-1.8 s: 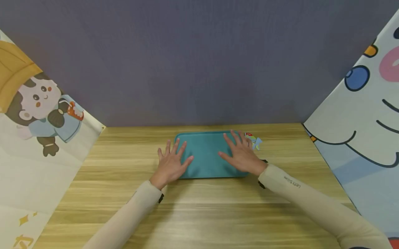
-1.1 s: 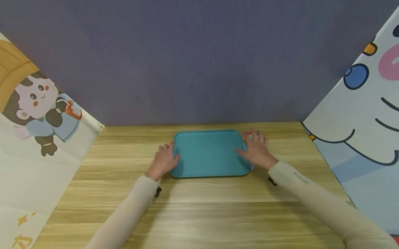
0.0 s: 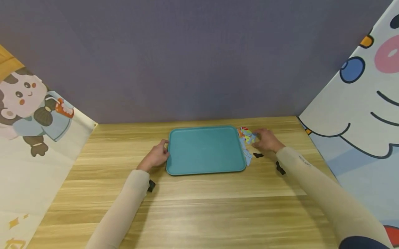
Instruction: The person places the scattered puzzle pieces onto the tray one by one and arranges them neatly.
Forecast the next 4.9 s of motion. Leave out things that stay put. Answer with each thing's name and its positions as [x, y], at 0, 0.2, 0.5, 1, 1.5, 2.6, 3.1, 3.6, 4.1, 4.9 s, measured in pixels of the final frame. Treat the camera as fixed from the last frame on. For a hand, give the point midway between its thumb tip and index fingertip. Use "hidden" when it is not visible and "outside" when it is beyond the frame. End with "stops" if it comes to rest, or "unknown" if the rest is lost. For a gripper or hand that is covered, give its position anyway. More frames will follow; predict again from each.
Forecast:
light blue puzzle piece with yellow curve: [254, 139] [254, 139] [254, 139] [256, 141] [256, 141] [258, 144] [253, 138] [238, 132] [217, 130] [193, 136]
right hand: [255, 139] [255, 139] [256, 139] [258, 142] [259, 142] [262, 145] [257, 140] [241, 134] [220, 131] [194, 139]

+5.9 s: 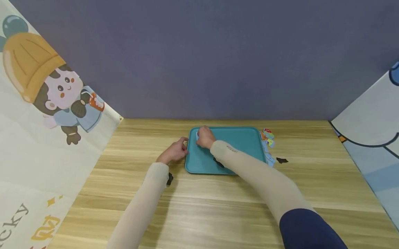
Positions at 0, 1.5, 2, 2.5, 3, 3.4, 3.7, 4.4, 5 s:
red and green puzzle piece: [268, 133] [268, 133] [268, 133] [268, 133] [268, 133] [271, 135] [270, 135] [252, 126] [226, 130]
right hand: [200, 142] [237, 128] [257, 130] [269, 136] [273, 135] [271, 135] [271, 135] [252, 128] [226, 132]

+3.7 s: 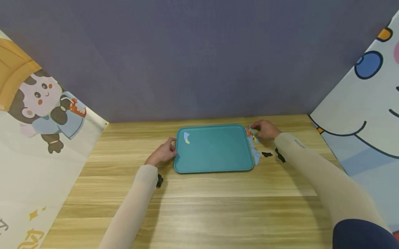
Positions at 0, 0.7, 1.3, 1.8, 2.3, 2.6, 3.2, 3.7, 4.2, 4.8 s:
red and green puzzle piece: [254, 131] [237, 123] [212, 128] [199, 134] stops
right hand: [256, 131] [237, 125] [213, 131] [200, 138] [198, 136] [199, 136] [208, 129] [221, 126] [240, 123] [252, 125]

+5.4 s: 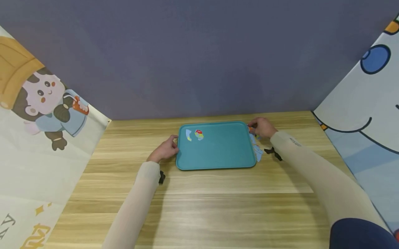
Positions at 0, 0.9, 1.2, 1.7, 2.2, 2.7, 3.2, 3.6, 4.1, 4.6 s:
orange puzzle piece: [251, 129] [246, 122] [232, 123] [218, 129] [210, 134] stops
right hand: [251, 128] [247, 123] [234, 124] [220, 130] [211, 135] [210, 135] [218, 129] [230, 125] [246, 124] [256, 131]

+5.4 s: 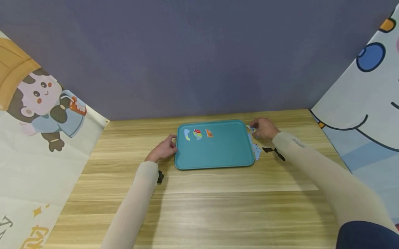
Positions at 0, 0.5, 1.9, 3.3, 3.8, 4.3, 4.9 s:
blue, yellow and purple patterned puzzle piece: [252, 129] [249, 123] [218, 130] stops
right hand: [255, 131] [251, 126] [219, 133] [239, 125] [251, 131] [251, 139] [250, 138]

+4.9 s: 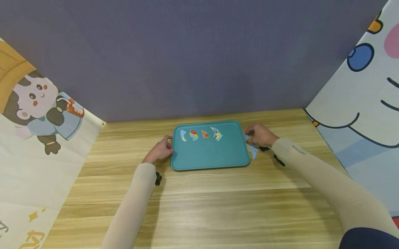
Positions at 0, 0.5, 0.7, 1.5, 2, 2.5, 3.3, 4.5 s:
narrow light blue puzzle piece: [247, 138] [246, 131] [242, 130] [227, 132] stops
right hand: [248, 139] [247, 132] [243, 131] [228, 133] [227, 133] [235, 130] [253, 142] [255, 149]

